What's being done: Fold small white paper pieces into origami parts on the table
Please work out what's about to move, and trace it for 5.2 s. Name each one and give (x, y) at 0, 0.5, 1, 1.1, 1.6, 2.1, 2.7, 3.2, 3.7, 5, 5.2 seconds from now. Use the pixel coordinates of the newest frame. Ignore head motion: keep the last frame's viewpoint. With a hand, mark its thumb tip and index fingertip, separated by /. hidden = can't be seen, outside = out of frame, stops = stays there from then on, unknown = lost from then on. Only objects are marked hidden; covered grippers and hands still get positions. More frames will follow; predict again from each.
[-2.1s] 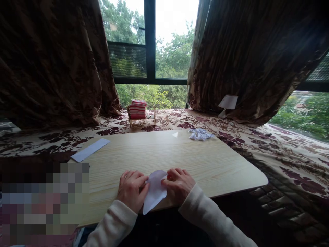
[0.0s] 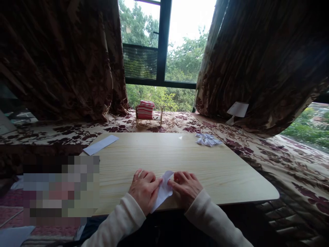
partly folded white paper: (163, 191) (163, 192) (162, 192) (162, 192) (162, 192) (160, 194) (167, 194) stops
left hand: (158, 185)/(164, 182) (158, 187)/(163, 185) (156, 188)/(161, 187) (154, 189)/(161, 187) (156, 190)/(160, 187) (150, 193)/(157, 185) (167, 203)/(168, 190) (173, 206)/(168, 186) (173, 206)/(170, 187) (170, 208)/(168, 185) (166, 207)/(169, 186)
right hand: (173, 188)/(168, 183) (170, 188)/(168, 186) (170, 185)/(168, 186) (170, 186)/(169, 187) (170, 187)/(169, 188) (170, 188)/(169, 188) (169, 192)/(169, 189) (170, 189)/(168, 186) (171, 184)/(168, 182) (162, 178)/(161, 176) (170, 174)/(165, 173)

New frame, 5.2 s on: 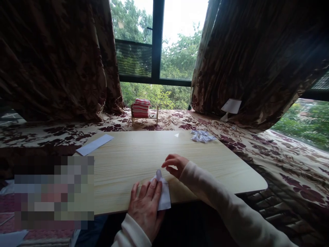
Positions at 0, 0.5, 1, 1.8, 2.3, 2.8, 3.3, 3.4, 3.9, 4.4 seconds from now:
left hand: (162, 203)/(164, 182) (155, 198)/(158, 183) (159, 194)/(162, 183) (162, 196)/(164, 182) (162, 195)/(163, 182) (161, 198)/(163, 185) (155, 193)/(163, 182) (155, 192)/(164, 181) (153, 188)/(159, 183) (152, 186)/(157, 185)
right hand: (165, 171)/(160, 170) (165, 183)/(162, 183) (165, 187)/(163, 184) (169, 182)/(162, 178) (166, 183)/(162, 182) (164, 186)/(161, 184) (164, 189)/(163, 186) (164, 188)/(163, 186) (164, 189)/(160, 184) (164, 188)/(160, 183)

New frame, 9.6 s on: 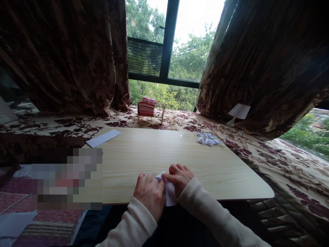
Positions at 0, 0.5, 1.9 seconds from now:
left hand: (163, 191)/(165, 182) (162, 193)/(166, 180) (158, 186)/(162, 179)
right hand: (168, 182)/(162, 179) (170, 181)/(164, 177) (166, 174)/(166, 176)

